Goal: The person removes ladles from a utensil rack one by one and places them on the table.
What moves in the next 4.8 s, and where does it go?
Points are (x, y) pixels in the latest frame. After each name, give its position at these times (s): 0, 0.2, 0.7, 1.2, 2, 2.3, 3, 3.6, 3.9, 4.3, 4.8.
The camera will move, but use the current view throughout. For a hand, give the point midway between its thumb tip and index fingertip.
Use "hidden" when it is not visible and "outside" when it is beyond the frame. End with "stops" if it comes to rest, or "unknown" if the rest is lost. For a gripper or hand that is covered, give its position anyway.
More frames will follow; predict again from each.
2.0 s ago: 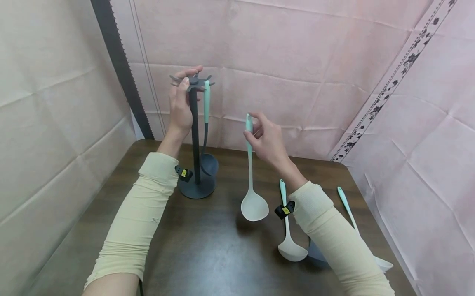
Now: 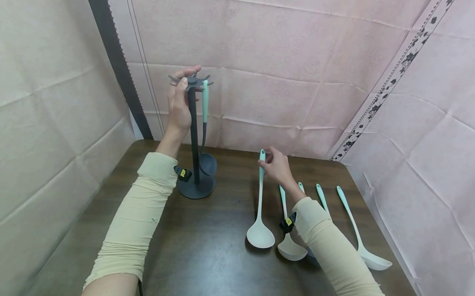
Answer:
white ladle with mint handle: (260, 207) (260, 209) (261, 211) (261, 214) (262, 218) stops
right hand: (259, 155) (259, 157) (259, 161) (259, 165) (258, 172) (259, 174) (260, 179) (259, 180) (259, 180) (258, 178) (258, 171)

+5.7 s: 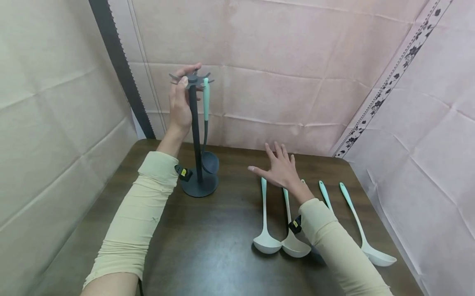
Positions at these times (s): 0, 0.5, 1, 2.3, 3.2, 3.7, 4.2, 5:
dark gray ladle with mint handle: (206, 133) (206, 133) (206, 133) (206, 133) (202, 138) (204, 140) (208, 142) (213, 141)
left hand: (189, 74) (189, 71) (186, 68) (188, 65) (183, 59) (192, 71) stops

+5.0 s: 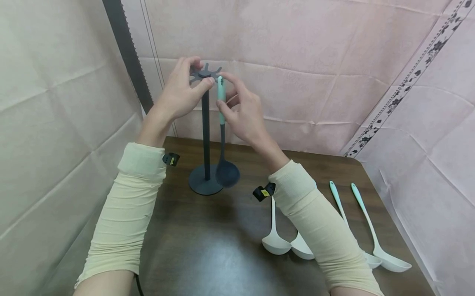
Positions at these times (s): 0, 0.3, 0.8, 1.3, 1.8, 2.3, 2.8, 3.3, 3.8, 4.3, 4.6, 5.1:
dark gray ladle with mint handle: (223, 140) (226, 139) (233, 141) (239, 146) (243, 161) (247, 177) (247, 189) (246, 197) (245, 200) (245, 205) stops
right hand: (217, 87) (220, 87) (229, 87) (237, 92) (245, 109) (249, 129) (248, 143) (246, 152) (245, 157) (244, 162) (245, 165) (246, 167)

